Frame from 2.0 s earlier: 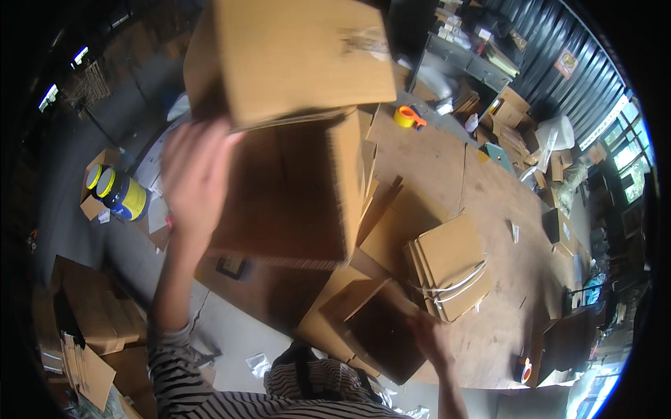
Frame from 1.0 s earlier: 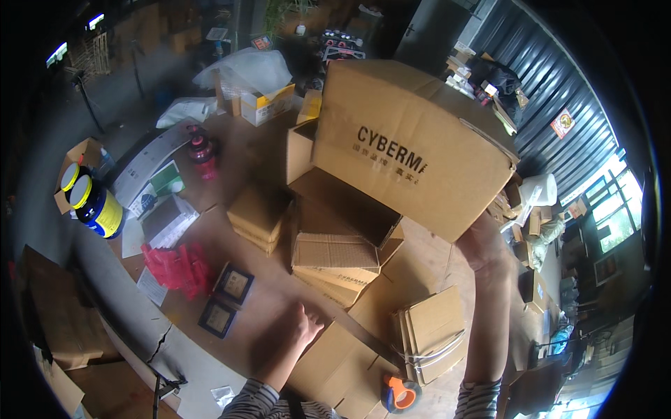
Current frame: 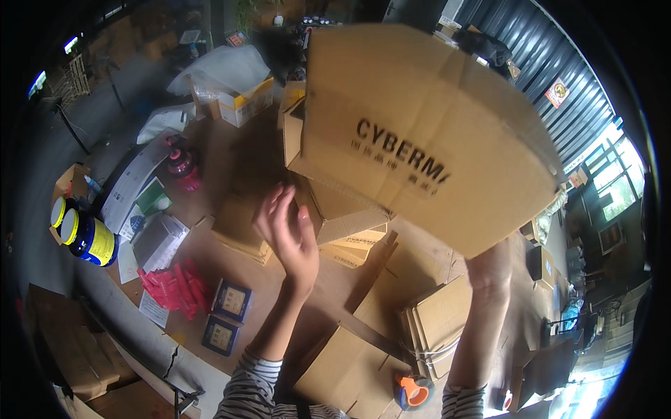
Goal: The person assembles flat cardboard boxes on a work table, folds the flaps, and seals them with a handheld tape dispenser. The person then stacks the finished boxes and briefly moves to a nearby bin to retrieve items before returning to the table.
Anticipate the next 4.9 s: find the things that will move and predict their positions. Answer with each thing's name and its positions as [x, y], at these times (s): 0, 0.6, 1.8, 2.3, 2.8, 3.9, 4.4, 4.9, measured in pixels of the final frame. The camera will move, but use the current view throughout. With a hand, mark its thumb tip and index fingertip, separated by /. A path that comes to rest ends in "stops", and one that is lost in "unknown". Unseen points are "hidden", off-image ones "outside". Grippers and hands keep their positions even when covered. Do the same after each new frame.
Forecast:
folding cardboard carton: [351, 377] [351, 377] [351, 389] outside outside outside outside outside
orange and blue tape dispenser: [413, 392] [413, 392] [414, 405] outside outside outside outside [423, 404]
left hand: [305, 210]/[291, 189] [296, 292]/[287, 274] [299, 341]/[294, 332] [316, 413]/[318, 400] [331, 409]/[335, 397] [345, 403]/[327, 383] [334, 390]/[335, 377] [340, 394]/[339, 373]
right hand: [477, 206]/[469, 184] [436, 151]/[421, 143] [402, 408]/[412, 412] [443, 415]/[443, 393] [422, 410]/[446, 397] [430, 387]/[420, 366] [406, 409]/[417, 400] [413, 407]/[416, 409]

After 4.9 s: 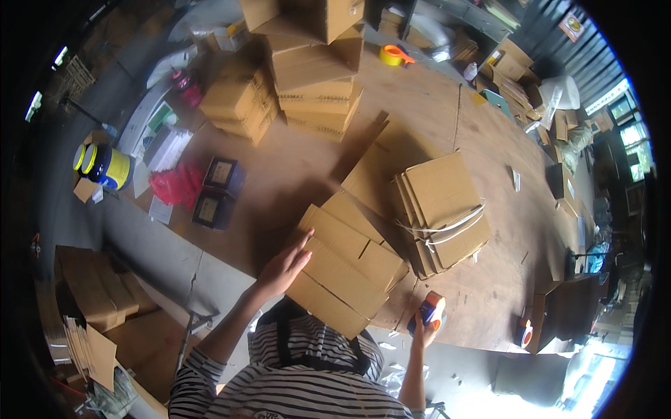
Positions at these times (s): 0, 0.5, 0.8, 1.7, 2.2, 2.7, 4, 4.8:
folding cardboard carton: [338, 281] [320, 273] [304, 270] [324, 269] [338, 264] [344, 287] [290, 155] [286, 156]
folding cardboard carton: [354, 243] [354, 243] [354, 243] [354, 243] [354, 243] [354, 243] [354, 243] [346, 273]
orange and blue tape dispenser: [429, 312] [355, 313] [353, 314] [337, 304] [331, 301] [415, 349] [393, 320] [417, 313]
left hand: [310, 257]/[309, 232] [315, 258]/[310, 232] [323, 277]/[325, 269] [289, 242]/[285, 244] [313, 247]/[306, 220] [324, 244]/[314, 213] [288, 212]/[297, 181] [280, 255]/[277, 245]
right hand: [417, 314]/[422, 320] [365, 336]/[364, 322] [354, 332]/[356, 323] [339, 313]/[354, 321] [331, 306]/[351, 316] [407, 348]/[419, 359] [396, 317]/[385, 326] [416, 313]/[405, 307]

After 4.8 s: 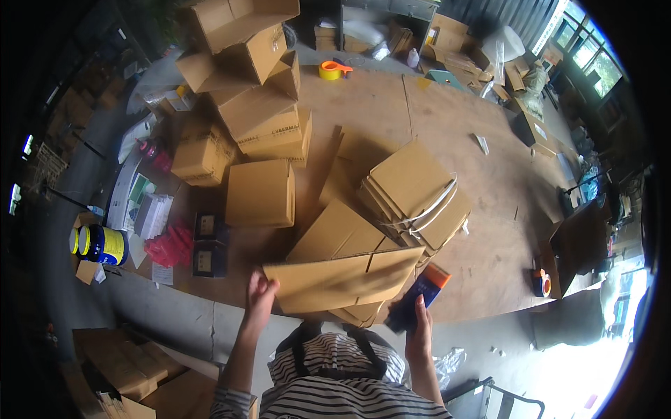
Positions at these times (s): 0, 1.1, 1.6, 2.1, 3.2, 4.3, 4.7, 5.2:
folding cardboard carton: [341, 281] [349, 312] [351, 299] [344, 311] [337, 303] [351, 307] [354, 303] [347, 306]
orange and blue tape dispenser: [418, 297] [432, 316] [418, 302] [417, 310] [395, 311] [373, 323] [372, 322] [405, 331]
left hand: [279, 281]/[273, 273] [294, 311]/[286, 312] [323, 289]/[308, 287] [310, 347]/[318, 297] [326, 294]/[310, 272] [286, 292]/[287, 293] [319, 292]/[311, 286] [324, 274]/[310, 254]
right hand: [418, 299]/[407, 296] [392, 327]/[429, 315] [365, 335]/[400, 308] [366, 321]/[407, 307] [404, 317]/[395, 318] [379, 332]/[387, 329] [373, 328]/[385, 329] [406, 335]/[426, 335]

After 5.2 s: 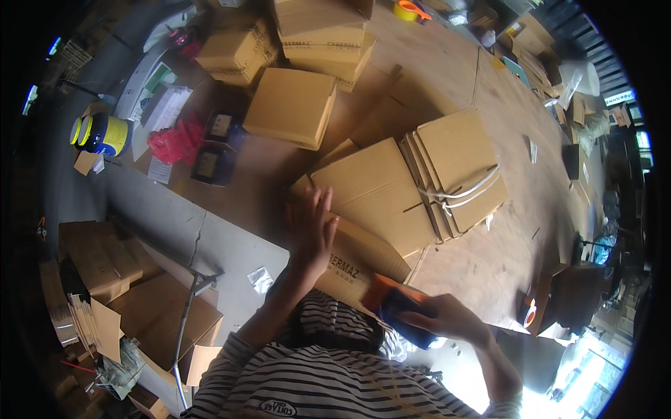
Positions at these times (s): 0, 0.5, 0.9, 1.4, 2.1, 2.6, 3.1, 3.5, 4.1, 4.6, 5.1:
folding cardboard carton: [351, 262] [360, 273] [345, 269] [307, 85] [294, 82] stops
folding cardboard carton: [372, 197] [372, 197] [372, 197] [372, 197] [367, 206] [366, 231] [383, 252] [374, 275] [359, 264] [347, 270] [353, 264]
orange and blue tape dispenser: [401, 310] [411, 294] [404, 285] [409, 289] [397, 292] [419, 291] [433, 299] [438, 295] [439, 291] [417, 293] [416, 296]
left hand: [336, 217]/[328, 188] [357, 262]/[369, 226] [333, 310]/[386, 289] [289, 152]/[319, 138] [334, 179]/[313, 152] [315, 229]/[301, 210] [304, 246]/[311, 238] [325, 310]/[341, 284] [305, 258]/[306, 242] [330, 274]/[330, 217] [315, 285]/[324, 249]
right hand: [402, 317]/[418, 321] [384, 280]/[401, 287] [401, 277]/[407, 290] [417, 280]/[403, 293] [413, 287]/[403, 280] [425, 287]/[414, 283] [436, 298]/[425, 290] [417, 281]/[422, 285] [398, 299]/[440, 288] [350, 306]/[407, 297] [359, 302]/[406, 293]

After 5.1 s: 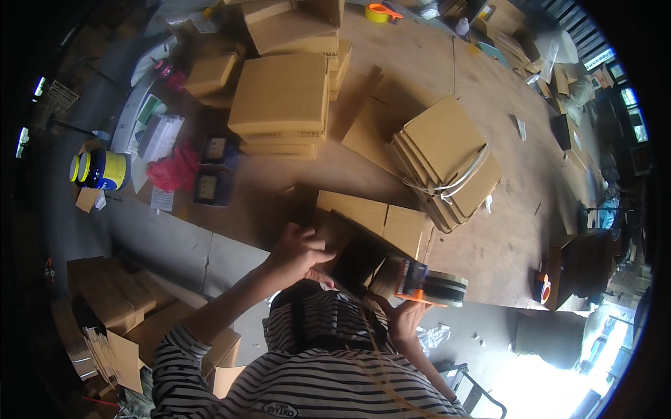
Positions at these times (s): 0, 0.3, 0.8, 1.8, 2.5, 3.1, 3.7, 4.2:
folding cardboard carton: [362, 264] [364, 256] [367, 255] [352, 243] [352, 246] [358, 255] [364, 257] [371, 268]
orange and blue tape dispenser: [428, 286] [422, 292] [487, 234] [386, 289] [369, 282] [375, 290] [373, 288] [423, 312]
left hand: [327, 288]/[332, 252] [339, 265]/[325, 225] [347, 262]/[318, 209] [344, 250]/[343, 238] [339, 252]/[345, 258] [310, 217]/[310, 222] [353, 219]/[348, 190] [359, 230]/[359, 196]
right hand: [373, 301]/[418, 284] [385, 307]/[424, 290] [505, 260]/[488, 237] [385, 304]/[384, 295] [369, 292]/[374, 294] [374, 295]/[386, 305] [372, 288]/[385, 300] [416, 306]/[428, 319]

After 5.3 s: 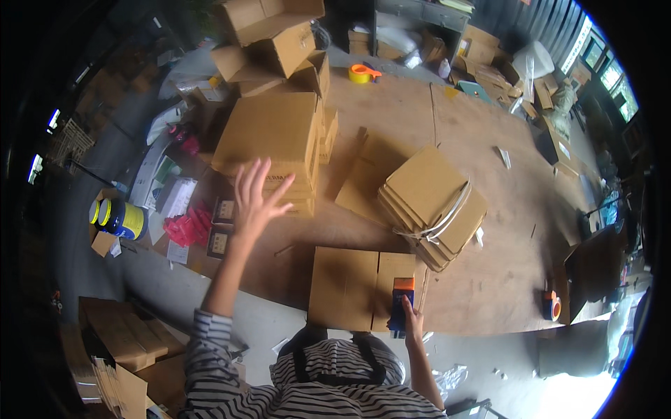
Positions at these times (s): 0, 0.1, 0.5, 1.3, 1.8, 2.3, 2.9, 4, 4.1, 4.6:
folding cardboard carton: [360, 290] [360, 290] [359, 290] [379, 309] [379, 298] [352, 299] [351, 311] [348, 304] [345, 304] [338, 298]
orange and blue tape dispenser: [402, 305] [401, 306] [407, 307] [449, 314] [445, 299] [433, 316] [415, 327] [383, 321] [375, 323] [372, 326]
left hand: [286, 205]/[290, 176] [304, 232]/[304, 212] [326, 275]/[310, 263] [316, 343]/[337, 329] [352, 340]/[354, 317] [313, 279]/[308, 275] [330, 336]/[329, 302] [336, 286]/[328, 265] [329, 290]/[323, 271] [317, 297]/[313, 287]
right hand: [406, 297]/[397, 310] [407, 297]/[397, 310] [412, 298]/[399, 309] [422, 305]/[438, 308] [424, 302]/[430, 297] [388, 342]/[411, 313] [369, 328]/[393, 314] [390, 321]/[386, 325] [376, 324]/[375, 331] [371, 332]/[375, 334]

